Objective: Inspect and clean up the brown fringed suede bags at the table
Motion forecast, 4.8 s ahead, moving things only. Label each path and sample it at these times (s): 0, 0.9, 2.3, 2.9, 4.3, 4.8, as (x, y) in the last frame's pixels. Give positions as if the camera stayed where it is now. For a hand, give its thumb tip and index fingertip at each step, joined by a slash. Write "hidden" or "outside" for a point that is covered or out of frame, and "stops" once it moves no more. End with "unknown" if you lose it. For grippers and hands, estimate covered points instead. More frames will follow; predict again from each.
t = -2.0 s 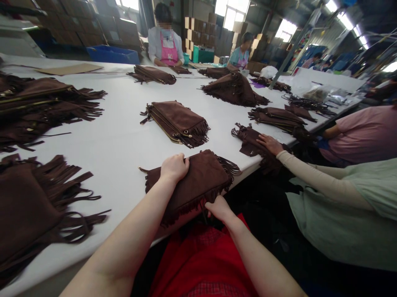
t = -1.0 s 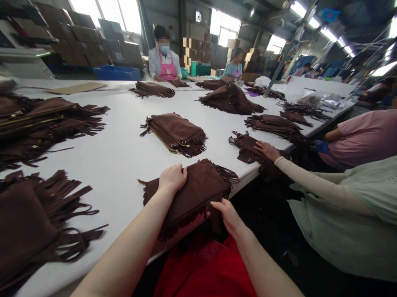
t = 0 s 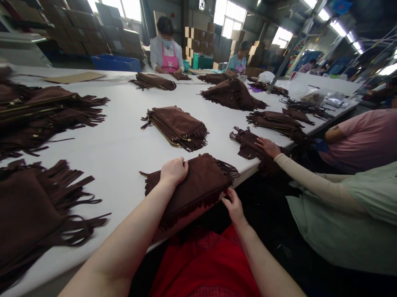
right hand: (221, 199)/(222, 192) (202, 200)/(198, 211) (206, 201)/(207, 205) (217, 223)/(215, 227) (221, 208)/(220, 210) (235, 201)/(236, 192)

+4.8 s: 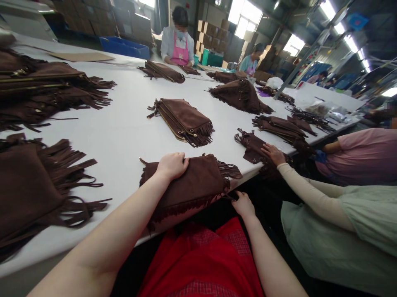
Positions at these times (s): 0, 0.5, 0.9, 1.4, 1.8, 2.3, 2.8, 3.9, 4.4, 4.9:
left hand: (189, 158)/(183, 160) (188, 158)/(183, 160) (188, 158)/(182, 160) (188, 157)/(182, 160) (188, 157)/(182, 161) (188, 158)/(183, 161) (189, 158)/(181, 161) (189, 157)/(182, 164) (189, 157)/(182, 163) (190, 156)/(179, 153)
right hand: (233, 200)/(235, 192) (238, 194)/(238, 194) (212, 195)/(214, 200) (212, 195)/(214, 202) (214, 210)/(213, 213) (214, 217)/(213, 218) (214, 211)/(210, 226) (206, 236)/(201, 236) (216, 192)/(215, 189) (206, 208)/(207, 213)

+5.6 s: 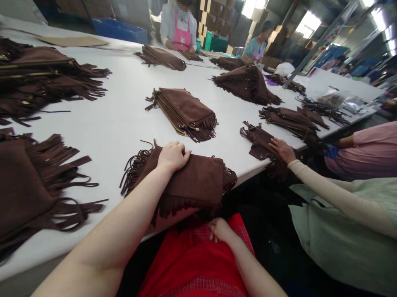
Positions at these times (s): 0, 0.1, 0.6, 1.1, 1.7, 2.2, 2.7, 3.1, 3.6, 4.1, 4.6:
right hand: (207, 222)/(206, 225) (213, 217)/(213, 217) (210, 206)/(208, 209) (223, 219)/(219, 216) (208, 211)/(207, 216) (216, 227)/(212, 223) (211, 201)/(208, 201) (211, 209)/(209, 213) (227, 212)/(224, 204) (217, 212)/(215, 214) (221, 202)/(218, 193)

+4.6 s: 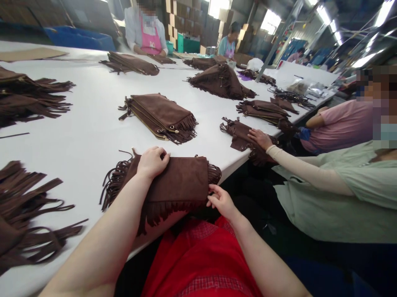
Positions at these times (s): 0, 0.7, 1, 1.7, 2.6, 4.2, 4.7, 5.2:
brown fringed suede bag: (172, 181) (170, 188) (169, 188) (167, 179) (168, 178) hidden hidden (164, 187)
left hand: (170, 154)/(166, 158) (143, 179)/(120, 171) unknown
right hand: (209, 197)/(206, 189) (221, 206)/(218, 200) (212, 213)/(207, 209) (203, 231)/(197, 229) (196, 202)/(194, 199) unknown

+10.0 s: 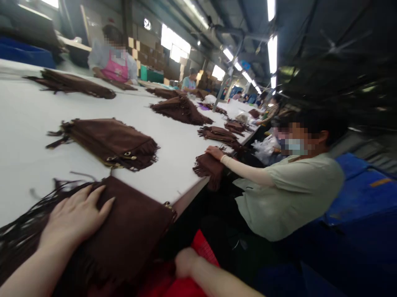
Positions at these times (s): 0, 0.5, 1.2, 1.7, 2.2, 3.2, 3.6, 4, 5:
brown fringed suede bag: (115, 229) (122, 220) (124, 220) (123, 220) (125, 219) (123, 219) stops
right hand: (168, 254)/(170, 263) (155, 240)/(152, 241) (179, 248)/(173, 250) (147, 251)/(143, 235) (177, 235)/(173, 223) (166, 228)/(163, 234) (171, 226)/(167, 232) (174, 228)/(168, 226) (180, 208)/(179, 208)

